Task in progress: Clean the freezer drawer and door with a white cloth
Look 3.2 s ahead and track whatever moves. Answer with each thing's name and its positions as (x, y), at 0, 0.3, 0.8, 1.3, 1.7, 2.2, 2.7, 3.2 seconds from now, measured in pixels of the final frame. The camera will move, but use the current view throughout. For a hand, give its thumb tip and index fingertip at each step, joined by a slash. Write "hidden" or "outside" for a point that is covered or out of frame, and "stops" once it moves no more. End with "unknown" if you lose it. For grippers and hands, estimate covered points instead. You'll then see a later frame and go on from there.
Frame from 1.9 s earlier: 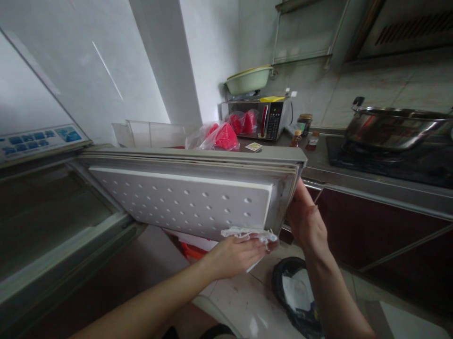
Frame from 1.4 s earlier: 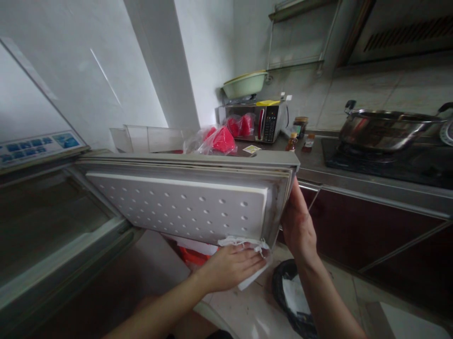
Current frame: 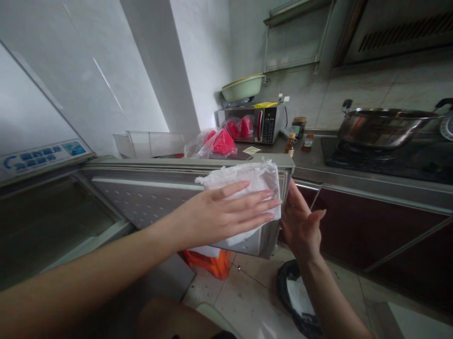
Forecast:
white cloth: (244, 191) (243, 188) (252, 205) (252, 237) (251, 188) (251, 243) (250, 251) (251, 204)
left hand: (243, 217)/(274, 217) (246, 218)/(275, 212) (255, 236)/(274, 228) (252, 259)/(265, 253) (256, 217)/(276, 210) (261, 262)/(273, 254) (262, 271)/(273, 261) (259, 231)/(284, 219)
right hand: (327, 208)/(287, 179) (327, 210)/(286, 180) (328, 208)/(287, 178) (329, 206)/(287, 176) (327, 206)/(287, 178) (326, 204)/(286, 176) (336, 215)/(287, 183) (336, 217)/(289, 187)

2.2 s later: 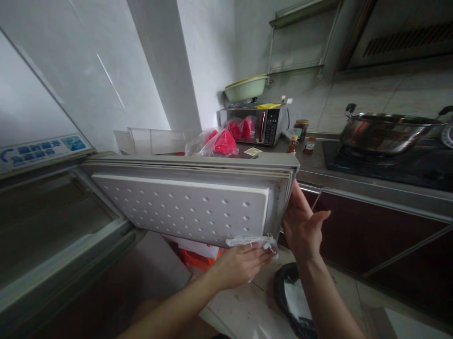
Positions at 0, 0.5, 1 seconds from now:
white cloth: (251, 245) (251, 253) (254, 206)
left hand: (261, 265)/(273, 257) (262, 274)/(274, 264) (262, 233)/(288, 223)
right hand: (332, 209)/(290, 178) (342, 220)/(291, 186) (341, 222)/(293, 190)

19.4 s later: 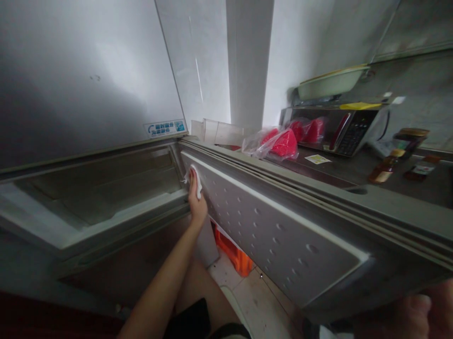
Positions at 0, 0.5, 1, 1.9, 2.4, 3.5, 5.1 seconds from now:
white cloth: (195, 182) (222, 214) (297, 280) (207, 203) (301, 308) (195, 194) (218, 229)
left hand: (201, 190)/(194, 170) (228, 225)/(226, 203) (302, 299)/(331, 300) (212, 214)/(203, 194) (298, 322)/(325, 323) (200, 201)/(194, 184) (224, 237)/(216, 219)
right hand: (405, 284)/(438, 272) (408, 289)/(446, 278) (402, 284)/(443, 276) (408, 288)/(445, 275) (406, 287)/(446, 278) (402, 297)/(448, 280) (405, 297)/(451, 287)

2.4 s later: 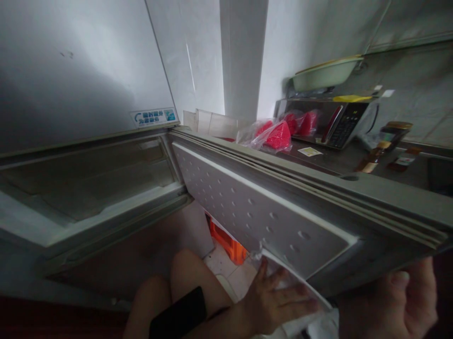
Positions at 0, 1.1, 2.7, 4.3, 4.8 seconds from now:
white cloth: (292, 290) (189, 186) (212, 221) (223, 232) (195, 199)
left hand: (288, 303)/(313, 302) (194, 194)/(187, 177) (218, 228)/(210, 211) (227, 242)/(216, 217) (201, 204)/(190, 187)
right hand: (388, 265)/(424, 255) (384, 274)/(425, 257) (387, 274)/(429, 263) unknown

